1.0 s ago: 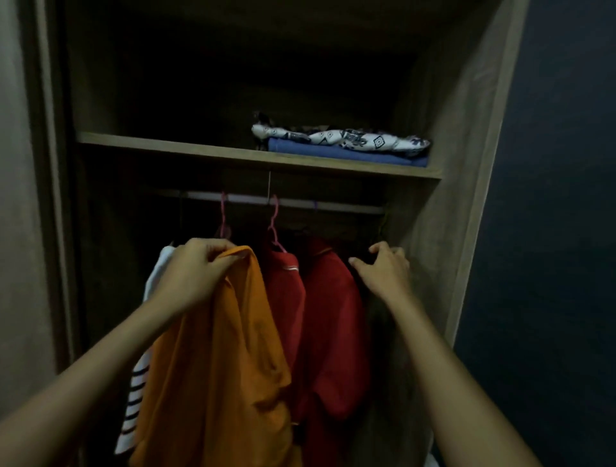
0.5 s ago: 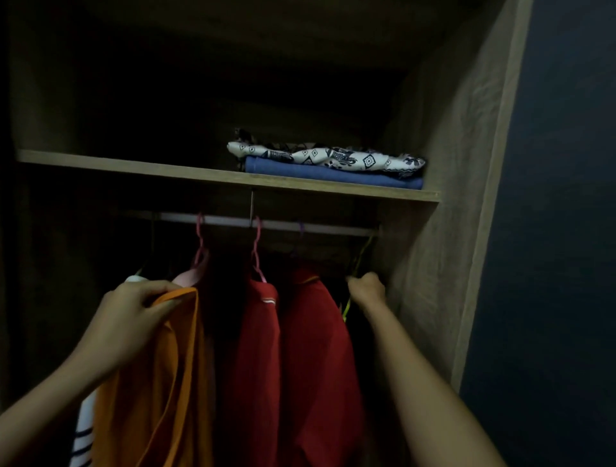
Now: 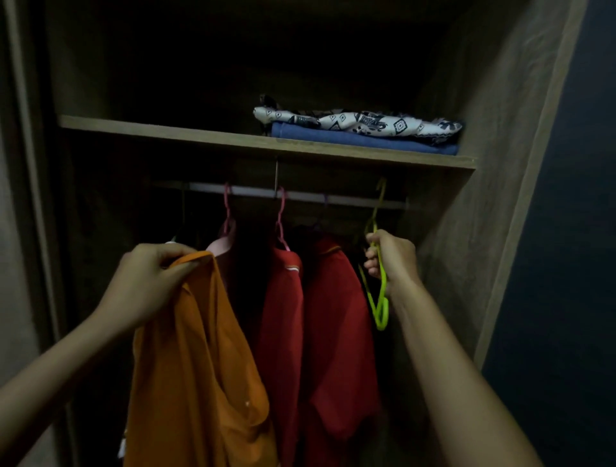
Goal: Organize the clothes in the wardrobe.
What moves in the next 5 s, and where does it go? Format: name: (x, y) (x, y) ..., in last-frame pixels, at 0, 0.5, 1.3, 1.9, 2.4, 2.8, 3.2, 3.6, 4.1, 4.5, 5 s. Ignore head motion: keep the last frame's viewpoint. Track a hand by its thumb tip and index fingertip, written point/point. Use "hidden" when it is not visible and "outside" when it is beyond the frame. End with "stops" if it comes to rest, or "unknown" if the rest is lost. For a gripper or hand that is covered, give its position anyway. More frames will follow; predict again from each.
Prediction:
orange T-shirt: (197, 376) (183, 434) outside outside outside outside outside (251, 457) (338, 394) (364, 347) (343, 355)
lime green plastic hanger: (377, 265) (299, 324) (229, 277) (206, 323) (254, 358) (247, 329) (293, 315) (306, 307) (355, 287) (360, 228) (361, 236)
left hand: (201, 257)/(209, 254) (206, 267)/(210, 280) (157, 337)/(149, 364) (144, 342)/(141, 375) (99, 332)/(112, 339) (149, 327)/(158, 325) (146, 386)/(155, 406) (213, 355)/(217, 375) (299, 334)/(316, 310) (315, 310)/(324, 264) (300, 323)/(307, 263)
right hand: (373, 238)/(365, 240) (295, 279)/(278, 306) (243, 273)/(213, 295) (225, 325)/(203, 339) (213, 354)/(200, 395) (196, 331)/(187, 362) (250, 310)/(237, 328) (248, 340)/(263, 341) (346, 328)/(330, 337) (373, 250)/(361, 259) (364, 273)/(361, 264)

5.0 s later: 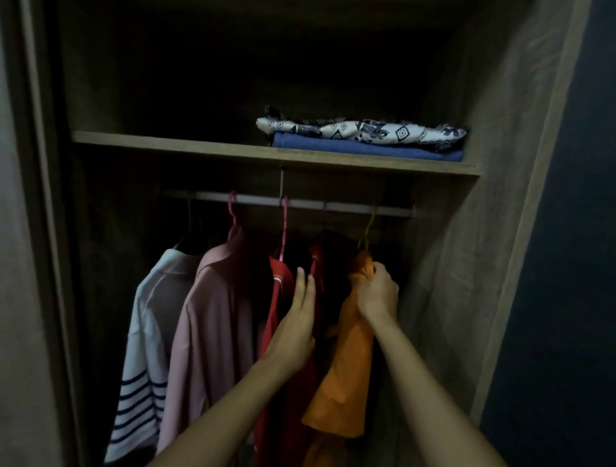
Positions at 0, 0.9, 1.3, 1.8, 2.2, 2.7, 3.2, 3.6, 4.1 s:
orange T-shirt: (348, 366) (358, 412) (356, 389) stops
wooden sliding wardrobe door: (21, 270) (21, 270) (21, 270) outside outside outside (30, 301) (109, 294) (226, 311)
left hand: (303, 332)/(309, 271) (282, 364)/(280, 302) (191, 401)/(196, 346) (11, 337)/(5, 282) (39, 335)/(21, 280) (88, 335)/(82, 287) (154, 336)/(151, 293) (178, 327)/(183, 283) (287, 348)/(295, 303)
right hand: (368, 282)/(365, 273) (374, 404)/(376, 348) (279, 417)/(307, 375) (72, 436)/(131, 391) (47, 456)/(104, 415) (67, 407)/(107, 385) (140, 405)/(187, 384) (202, 409)/(248, 389) (275, 410)/(307, 385)

